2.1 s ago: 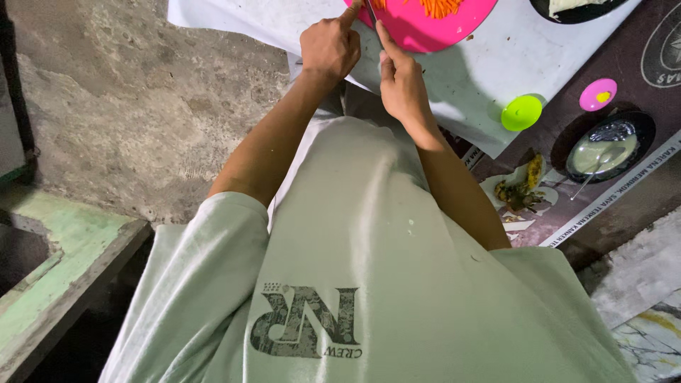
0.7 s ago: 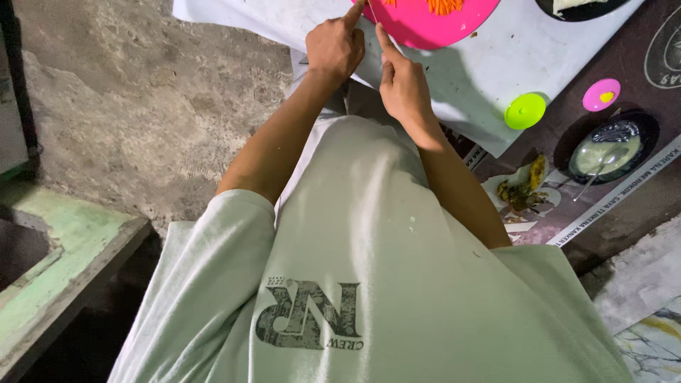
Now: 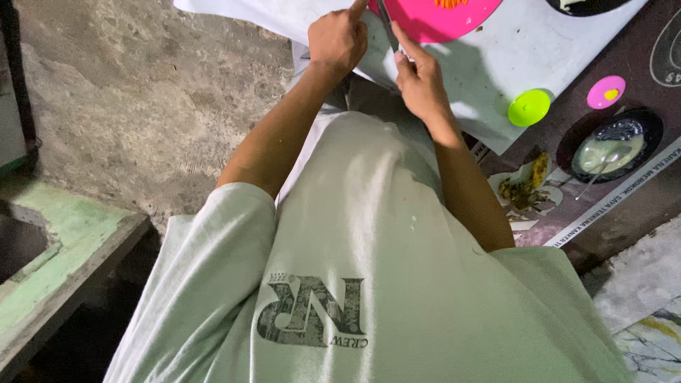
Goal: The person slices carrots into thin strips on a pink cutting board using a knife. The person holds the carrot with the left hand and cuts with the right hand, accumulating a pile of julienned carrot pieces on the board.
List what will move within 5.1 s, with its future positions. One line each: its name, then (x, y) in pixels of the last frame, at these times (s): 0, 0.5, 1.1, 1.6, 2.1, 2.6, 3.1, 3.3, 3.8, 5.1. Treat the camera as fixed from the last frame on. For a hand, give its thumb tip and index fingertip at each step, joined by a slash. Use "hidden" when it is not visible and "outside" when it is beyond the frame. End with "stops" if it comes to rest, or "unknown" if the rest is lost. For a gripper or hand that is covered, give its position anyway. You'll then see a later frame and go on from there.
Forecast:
kitchen knife: (390, 34) (388, 32) (379, 20) (398, 32) (382, 21) (388, 33) (405, 37) (406, 41) (403, 46) (409, 34)
thin carrot slice: hidden hidden hidden hidden hidden hidden hidden hidden (361, 2) outside
left hand: (358, 22)/(366, 0) (360, 27)/outside (359, 28)/(364, 2) (359, 28)/(361, 9) (363, 28)/(363, 9) (362, 29)/(362, 9) (362, 19)/(360, 2) (369, 2)/(365, 8) (366, 2)/(364, 11) (379, 25)/outside
right hand: (398, 56)/(396, 24) (394, 55)/(392, 22) (386, 58)/(384, 19) (400, 50)/(401, 20) (392, 60)/(390, 24) (393, 49)/(389, 15) (413, 55)/(419, 29) (414, 55)/(406, 48) (413, 67)/(408, 62) (412, 67)/(418, 46)

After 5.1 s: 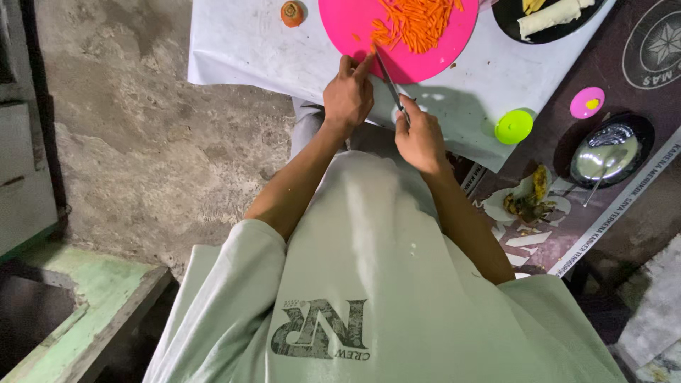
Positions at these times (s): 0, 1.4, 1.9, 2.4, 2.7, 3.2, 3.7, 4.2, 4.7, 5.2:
kitchen knife: (393, 88) (385, 83) (382, 83) (379, 80) (379, 81) (394, 83) (385, 90) (399, 77) (403, 92) (410, 116)
thick round carrot piece: hidden hidden hidden hidden hidden hidden hidden hidden outside (386, 32)
left hand: (366, 82)/(371, 56) (369, 89)/(365, 59) (370, 91)/(364, 57) (370, 93)/(363, 57) (370, 96)/(361, 55) (367, 94)/(359, 53) (358, 87)/(354, 50) (350, 77)/(353, 66) (369, 46)/(358, 16) (390, 42)/(377, 21)
right hand: (399, 114)/(401, 96) (392, 114)/(393, 80) (390, 114)/(391, 83) (393, 121)/(391, 87) (393, 124)/(388, 87) (407, 118)/(407, 85) (401, 121)/(397, 89) (407, 108)/(409, 76) (407, 125)/(413, 101) (412, 145)/(419, 129)

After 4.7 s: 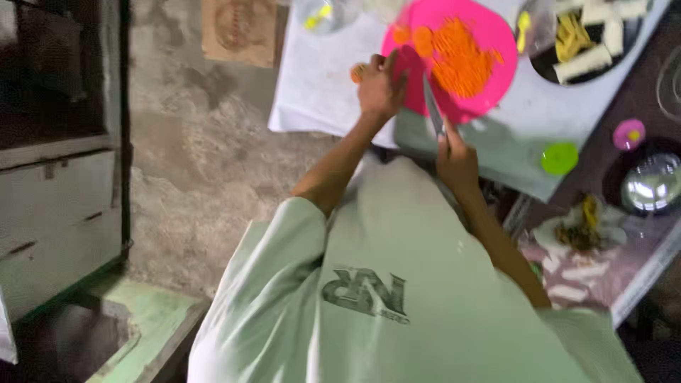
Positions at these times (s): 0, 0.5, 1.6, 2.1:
kitchen knife: (434, 111) (442, 131) (458, 140) (455, 131)
thick round carrot piece: (400, 35) (417, 67) (444, 104) (439, 100)
left hand: (403, 79)/(393, 57) (420, 75)/(409, 60) (443, 117)/(446, 98) (436, 111)/(441, 92)
right hand: (440, 139)/(444, 118) (445, 156)/(451, 143) (449, 163)/(466, 138) (446, 161)/(465, 133)

